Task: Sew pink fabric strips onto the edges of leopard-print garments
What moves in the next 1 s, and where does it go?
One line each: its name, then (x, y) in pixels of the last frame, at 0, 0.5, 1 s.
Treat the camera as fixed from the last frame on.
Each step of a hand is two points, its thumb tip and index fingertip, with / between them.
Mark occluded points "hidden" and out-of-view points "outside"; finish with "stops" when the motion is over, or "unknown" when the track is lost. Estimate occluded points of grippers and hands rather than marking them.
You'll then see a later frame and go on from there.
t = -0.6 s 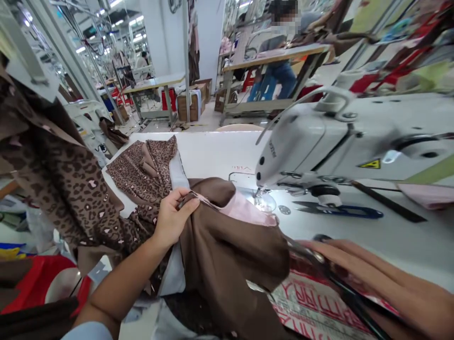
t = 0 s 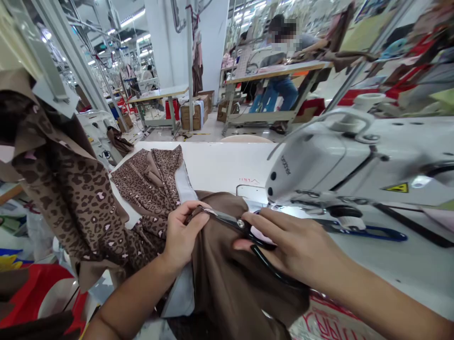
leopard-print garment with brown lining: (199, 241) (201, 246) (188, 251)
large black scissors: (259, 241) (367, 295) outside
left hand: (210, 212)/(209, 209) (213, 211)/(217, 211) (154, 175)/(156, 184)
right hand: (240, 242)/(242, 222) (322, 287)/(310, 252) unknown

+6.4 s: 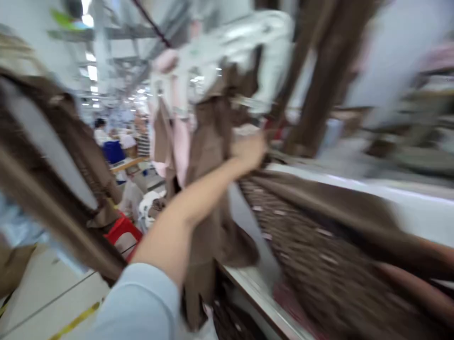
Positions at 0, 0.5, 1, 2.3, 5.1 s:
leopard-print garment with brown lining: hidden (312, 260) (314, 254) (311, 284) (344, 287)

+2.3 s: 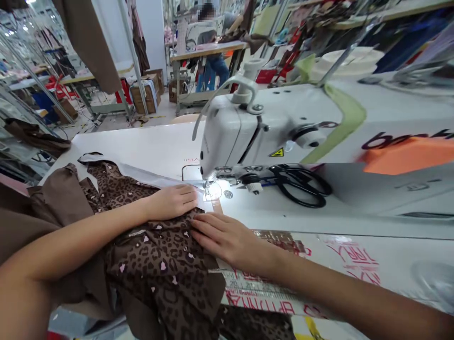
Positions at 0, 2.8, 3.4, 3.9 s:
leopard-print garment with brown lining: (152, 246) outside (158, 254) (157, 242)
curved pink fabric strip: hidden outside (215, 262) (216, 269)
left hand: (192, 203)/(195, 202) outside (169, 254)/(163, 247) (133, 317)/(145, 302)
right hand: (206, 236)/(193, 232) outside/(72, 296) (268, 259)/(260, 252) (250, 259)/(230, 243)

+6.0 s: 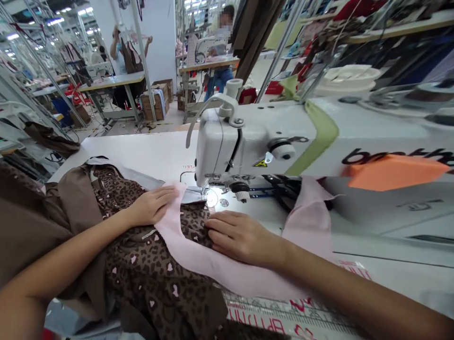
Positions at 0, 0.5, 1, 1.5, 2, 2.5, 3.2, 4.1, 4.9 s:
left hand: (169, 206)/(182, 197) (176, 193)/(181, 191) (184, 230)/(184, 230) (190, 220)/(184, 226) (201, 230)/(209, 228) (201, 211)/(200, 211) (201, 209)/(202, 207) (200, 204)/(198, 205) (199, 206)/(194, 207)
right hand: (210, 237)/(214, 240) (216, 240)/(210, 242) (214, 201)/(215, 198) (213, 226)/(199, 222) (216, 225)/(213, 219) (212, 202)/(212, 199) (212, 198)/(211, 199) (211, 198)/(213, 201) (221, 217)/(207, 209)

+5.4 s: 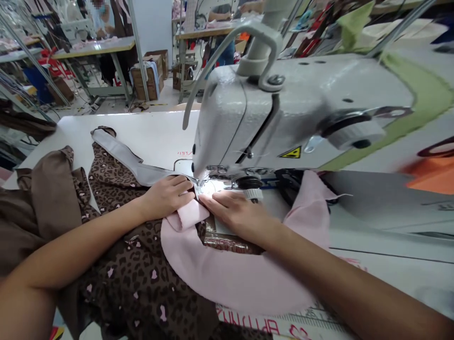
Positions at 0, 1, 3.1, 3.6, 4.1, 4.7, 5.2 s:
leopard-print garment with brown lining: (135, 255) (133, 258) (134, 254) (137, 255) (143, 257) (152, 262) (146, 246)
curved pink fabric strip: (248, 281) (251, 278) (245, 276) (248, 276) (264, 284) (261, 268) (261, 268)
left hand: (191, 195)/(190, 196) (192, 224)/(198, 222) (202, 225)/(201, 220) (206, 223)/(208, 216) (192, 233)/(198, 214) (158, 191)/(163, 166) (163, 172)/(147, 167)
right hand: (217, 208)/(201, 199) (204, 196)/(199, 195) (206, 204)/(199, 198) (212, 201)/(205, 197) outside outside outside/(159, 339)

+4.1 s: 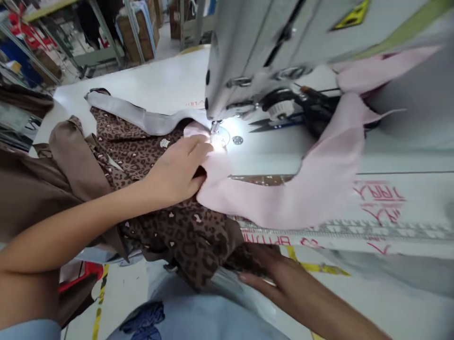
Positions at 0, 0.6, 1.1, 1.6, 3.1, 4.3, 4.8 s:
leopard-print garment with brown lining: (163, 203) (172, 204) (164, 196) (169, 203) (164, 206) (173, 197) (171, 206)
curved pink fabric strip: (284, 203) (281, 191) (281, 191) (281, 191) (209, 226) (218, 219) (224, 219)
left hand: (208, 174)/(213, 156) (169, 143)/(170, 117) (171, 125)/(154, 126) (172, 126)/(175, 114) (193, 158)/(209, 156) (190, 157)/(183, 120) (199, 181)/(206, 157)
right hand: (236, 279)/(229, 258) (227, 268)/(210, 272) (199, 263)/(186, 261) (193, 297)/(193, 298) unknown

